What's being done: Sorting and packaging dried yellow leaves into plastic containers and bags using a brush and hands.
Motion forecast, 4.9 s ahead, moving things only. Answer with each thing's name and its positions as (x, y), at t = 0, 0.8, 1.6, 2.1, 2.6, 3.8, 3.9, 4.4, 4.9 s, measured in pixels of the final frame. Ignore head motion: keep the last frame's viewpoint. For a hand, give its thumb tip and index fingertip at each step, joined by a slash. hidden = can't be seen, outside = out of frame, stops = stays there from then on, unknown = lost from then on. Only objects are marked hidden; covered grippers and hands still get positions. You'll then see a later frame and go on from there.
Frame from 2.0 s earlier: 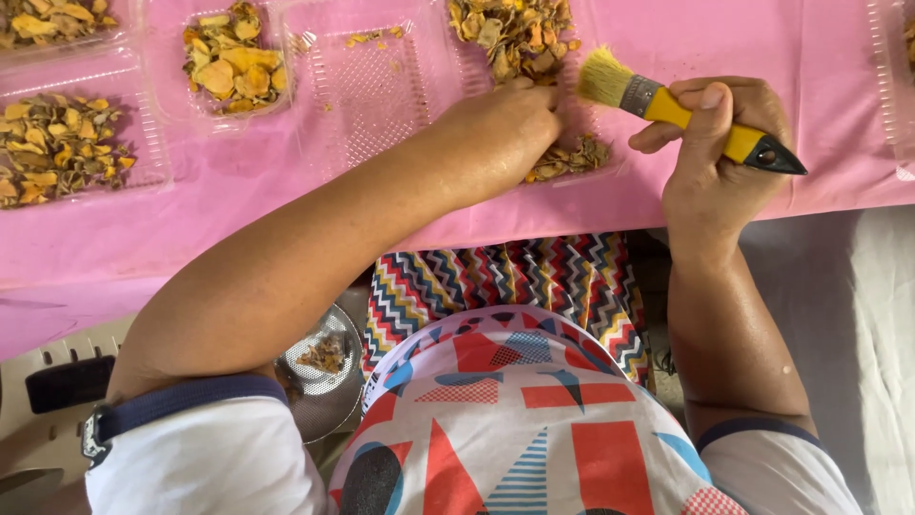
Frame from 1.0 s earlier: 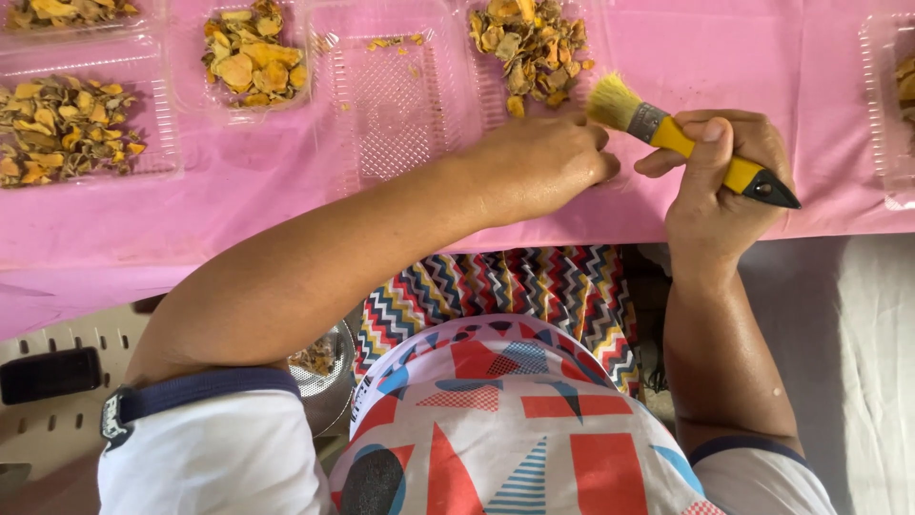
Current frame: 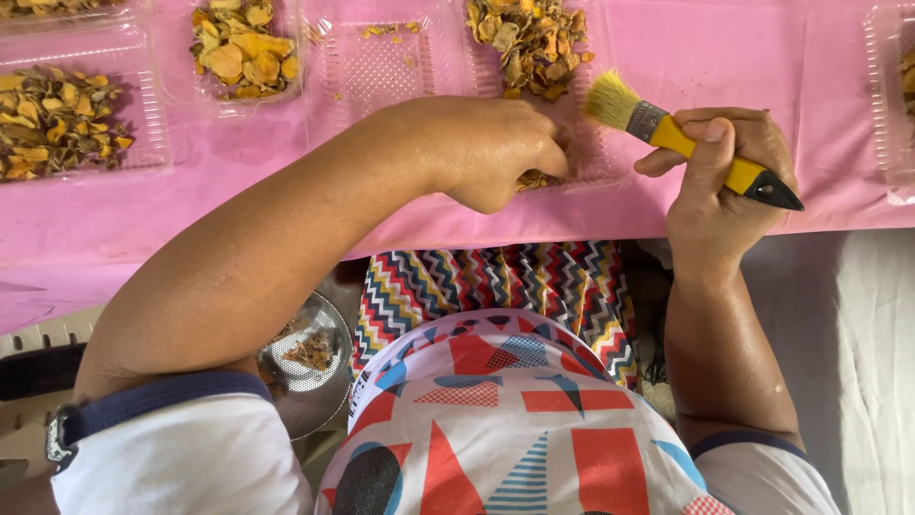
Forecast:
yellow paintbrush: (689, 140) (678, 150) (712, 151) (689, 144) (707, 155) (708, 162) (709, 163) (707, 165) (666, 166)
handful of dried yellow slices: (540, 175) (548, 181) (547, 89) (561, 90) (555, 73) outside outside hidden hidden
left hand: (488, 168)/(538, 193) (508, 183)/(514, 184) (540, 103)/(562, 88) (567, 105)/(571, 64) (553, 87)/(559, 49) outside outside (516, 11)/outside (466, 168)/(479, 184)
right hand: (724, 125)/(691, 136) (719, 132)/(693, 142) (778, 150)/(749, 137) (748, 129)/(707, 133) (784, 132)/(729, 140) (766, 134)/(706, 150) (765, 139)/(709, 153) (756, 142)/(708, 152) (695, 143)/(670, 159)

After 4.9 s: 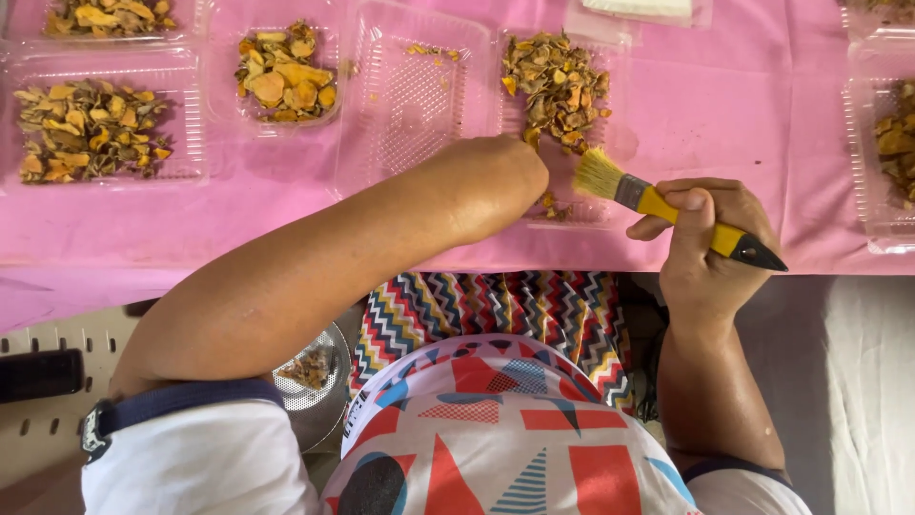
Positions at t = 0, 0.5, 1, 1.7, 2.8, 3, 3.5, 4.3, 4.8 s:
yellow paintbrush: (672, 209) (663, 212) (665, 213) (720, 204) (682, 206) (672, 207) (626, 197) (670, 193) (698, 200)
pinch of dried yellow slices: hidden hidden hidden (553, 160) (565, 66) hidden hidden hidden hidden
left hand: (486, 200)/(498, 214) (499, 213)/(505, 227) (552, 200)/(547, 213) (545, 174)/(562, 178) (527, 60)/(552, 74) (529, 78)/(534, 89) (514, 77)/(520, 91) (500, 273)/(531, 255) (522, 236)/(547, 224)
right hand: (699, 190)/(675, 203) (694, 191)/(662, 201) (689, 193)/(662, 201) (767, 199)/(720, 194) (714, 186)/(683, 190) (700, 187)/(673, 195) (637, 183)/(617, 186) (685, 180)/(657, 175) (720, 179)/(693, 188)

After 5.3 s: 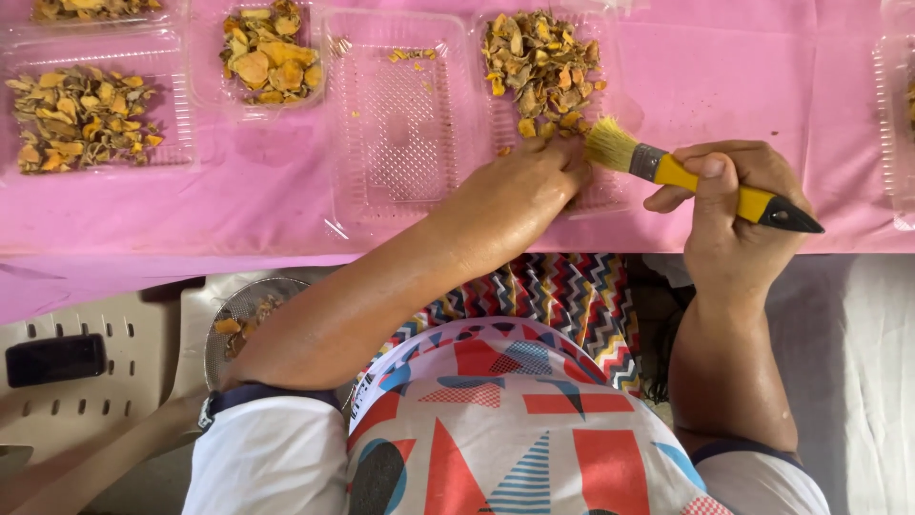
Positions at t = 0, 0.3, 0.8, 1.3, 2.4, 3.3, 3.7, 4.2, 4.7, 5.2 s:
yellow paintbrush: (695, 176) (694, 179) (686, 184) (693, 160) (726, 141) outside outside (653, 9) (624, 30) (635, 61)
clear hinged plastic container of dried yellow slices: (508, 114) (508, 114) (508, 114) (508, 114) (514, 131) (562, 103) (580, 109) (592, 99) (587, 100) (574, 100)
left hand: (556, 197)/(570, 199) (560, 206)/(559, 217) (558, 196)/(576, 200) (568, 115)/(570, 99) (355, 94)/(433, 68) (583, 241)/(603, 225) (562, 225)/(588, 198) (615, 210)/(640, 193) (621, 204)/(645, 193) (607, 201)/(634, 189)
right hand: (721, 155)/(694, 165) (719, 157)/(695, 168) (713, 164)/(690, 172) (747, 167)/(715, 158) (729, 125)/(719, 131) (628, 4)/outside outside (641, 25)/(634, 14) (599, 45)/(591, 35) (622, 62)/(617, 61)

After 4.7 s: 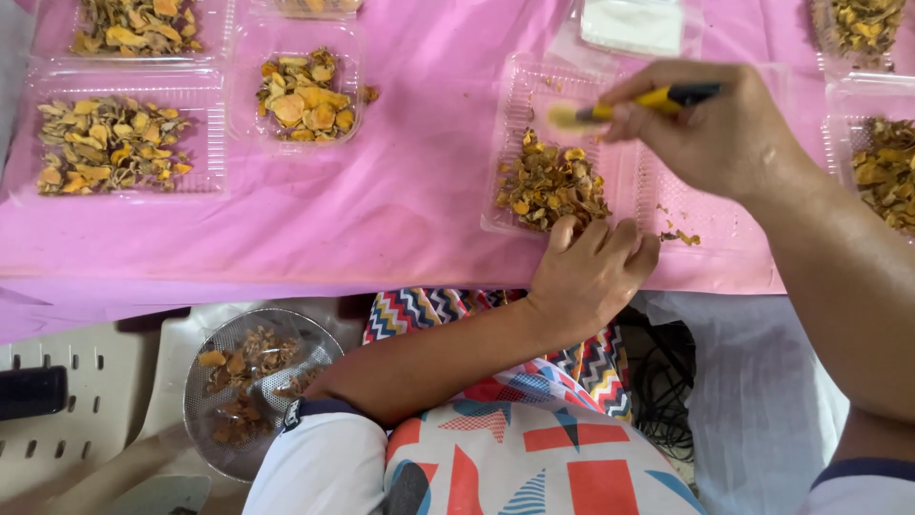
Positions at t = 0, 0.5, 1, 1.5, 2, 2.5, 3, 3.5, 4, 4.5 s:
yellow paintbrush: (632, 104) (641, 130) (684, 198) (685, 188) stops
left hand: (624, 247)/(645, 238) (610, 245)/(636, 235) (589, 245)/(606, 212) (499, 108)/(511, 96) (476, 11)/(489, 10) outside (493, 13)/outside outside/(443, 14) outside outside/(507, 4)
right hand: (609, 114)/(601, 105) (628, 129)/(622, 128) (660, 267)/(657, 208) (641, 44)/(648, 23) outside/(648, 11) outside outside outside outside (607, 23)/outside

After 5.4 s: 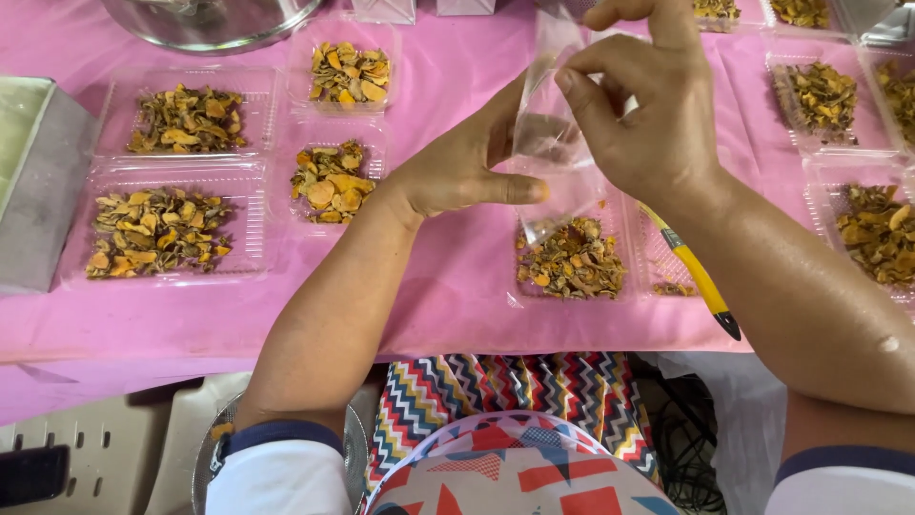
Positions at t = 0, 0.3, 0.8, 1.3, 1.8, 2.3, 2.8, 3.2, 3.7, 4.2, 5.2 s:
small clear plastic bag: (555, 132) (558, 116) (547, 164) (540, 145) (533, 164) (532, 181) (533, 183) (533, 186) (522, 196) (524, 199) (530, 203)
small bunch of dried yellow slices: hidden hidden hidden hidden hidden hidden hidden hidden (581, 236) (582, 224) (553, 208)
left hand: (548, 190)/(548, 59) (522, 130)/(536, 101) (515, 141)/(535, 146) (538, 205)/(542, 60) (526, 223)/(536, 79) (522, 251)/(543, 111) (518, 233)/(554, 127) (512, 231)/(557, 123) (520, 246)/(560, 128) (517, 252)/(562, 132) (527, 255)/(570, 139)
right hand: (568, 69)/(566, 80) (576, 112)/(612, 141) (606, 176)/(575, 167) (577, 131)/(531, 126) (579, 160)/(544, 120) (561, 198)/(545, 135) (601, 179)/(576, 161) (589, 281)/(549, 243) (585, 258)/(561, 231) (588, 243)/(576, 220) (551, 195)/(564, 183)

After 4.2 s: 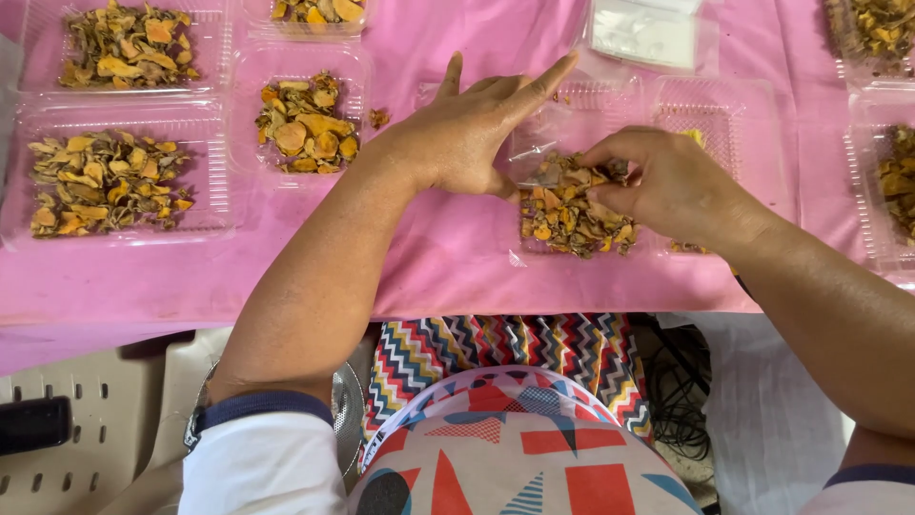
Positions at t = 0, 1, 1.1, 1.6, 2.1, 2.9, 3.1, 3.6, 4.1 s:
small clear plastic bag: (523, 143) (532, 147) (531, 148) (531, 128) (529, 105) (512, 98) (513, 104) (518, 116) (518, 122)
small bunch of dried yellow slices: (589, 172) (557, 153) (551, 150) (535, 128) (530, 115) (504, 101) (505, 110) (510, 121) (507, 126)
left hand: (515, 204)/(571, 58) (526, 207)/(581, 67) (529, 204)/(581, 61) (565, 177)/outside (570, 168)/outside (552, 157)/outside (549, 159)/outside (547, 169)/outside (540, 177)/outside
right hand: (594, 194)/(582, 166) (555, 138)/(571, 123) (561, 130)/(552, 123) (549, 106)/(541, 111) (567, 7)/(557, 6) (594, 194)/(572, 149) (580, 214)/(542, 176) (580, 191)/(566, 164) (579, 188)/(566, 169)

